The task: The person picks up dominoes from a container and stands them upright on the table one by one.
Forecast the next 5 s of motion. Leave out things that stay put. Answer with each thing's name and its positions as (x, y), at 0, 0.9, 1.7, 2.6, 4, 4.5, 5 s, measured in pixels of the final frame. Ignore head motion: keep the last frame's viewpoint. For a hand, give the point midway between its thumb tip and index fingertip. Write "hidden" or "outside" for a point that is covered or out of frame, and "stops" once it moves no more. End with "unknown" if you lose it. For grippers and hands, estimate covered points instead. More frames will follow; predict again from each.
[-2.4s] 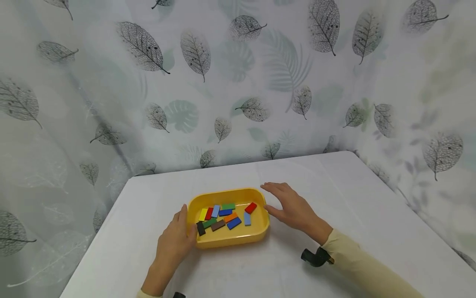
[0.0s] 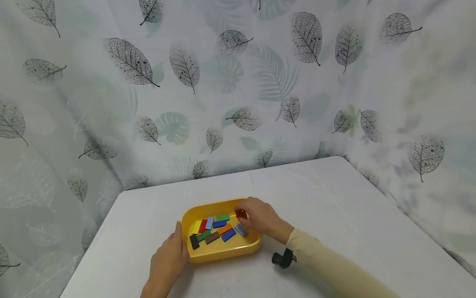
red domino: (241, 214) (253, 201) (265, 204) (269, 207) stops
right hand: (239, 218) (254, 203) (266, 205) (270, 208) (273, 201) (250, 204) (235, 217)

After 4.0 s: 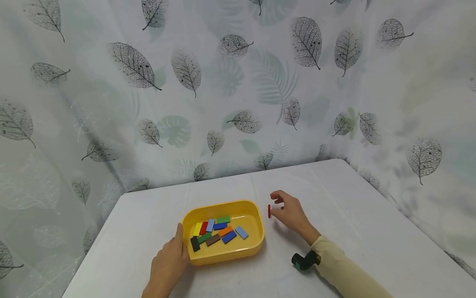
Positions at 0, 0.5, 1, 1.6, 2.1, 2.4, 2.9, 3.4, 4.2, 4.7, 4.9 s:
light blue domino: (242, 233) (242, 233) (242, 233) (242, 233) (242, 233) (237, 231) (237, 231) (237, 229) (235, 225) (237, 218) (238, 213)
right hand: (274, 203) (250, 206) (236, 219) (238, 226) (240, 231) (240, 232) (238, 232) (236, 232) (234, 228) (236, 220) (238, 216)

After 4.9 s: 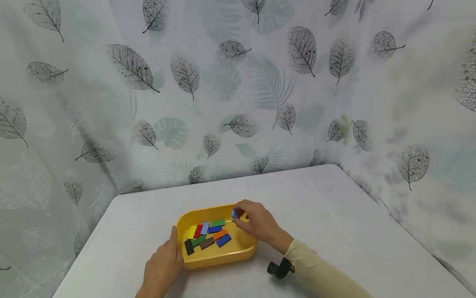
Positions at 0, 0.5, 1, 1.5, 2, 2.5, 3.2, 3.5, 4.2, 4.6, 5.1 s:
light blue domino: (234, 214) (243, 209) (254, 205) (262, 203) (268, 204) (270, 208) (270, 214) stops
right hand: (234, 218) (244, 212) (254, 207) (262, 206) (269, 207) (271, 210) (271, 215) (271, 215) (270, 211) (260, 210) (229, 224)

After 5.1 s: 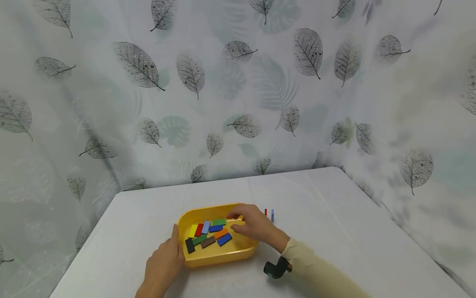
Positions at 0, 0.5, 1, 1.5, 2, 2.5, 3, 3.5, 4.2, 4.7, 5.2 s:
dark blue domino: (224, 239) (224, 239) (224, 243) (225, 240) (225, 238) (225, 235) (223, 232) (223, 228) (229, 221) (240, 213) (253, 204)
right hand: (231, 223) (222, 237) (226, 246) (225, 245) (224, 242) (224, 238) (222, 235) (222, 230) (227, 224) (239, 216) (253, 207)

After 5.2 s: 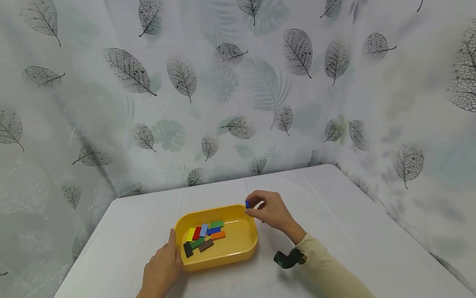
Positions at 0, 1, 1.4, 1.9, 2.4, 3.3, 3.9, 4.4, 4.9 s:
dark blue domino: (248, 205) (267, 204) (273, 205) (276, 209) (276, 214) stops
right hand: (248, 208) (268, 206) (274, 207) (276, 211) (277, 213) (276, 209) (250, 203) (223, 223) (215, 232)

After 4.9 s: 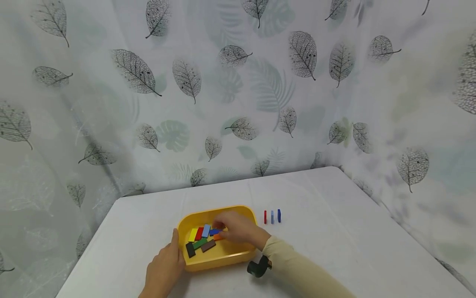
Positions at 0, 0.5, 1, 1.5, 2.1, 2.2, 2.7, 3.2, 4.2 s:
orange domino: (218, 237) (217, 237) (218, 238) (221, 238) (221, 240) (221, 239) (218, 233) (221, 228) (238, 214)
right hand: (217, 233) (217, 239) (220, 241) (221, 242) (222, 245) (222, 244) (218, 238) (221, 231) (237, 217)

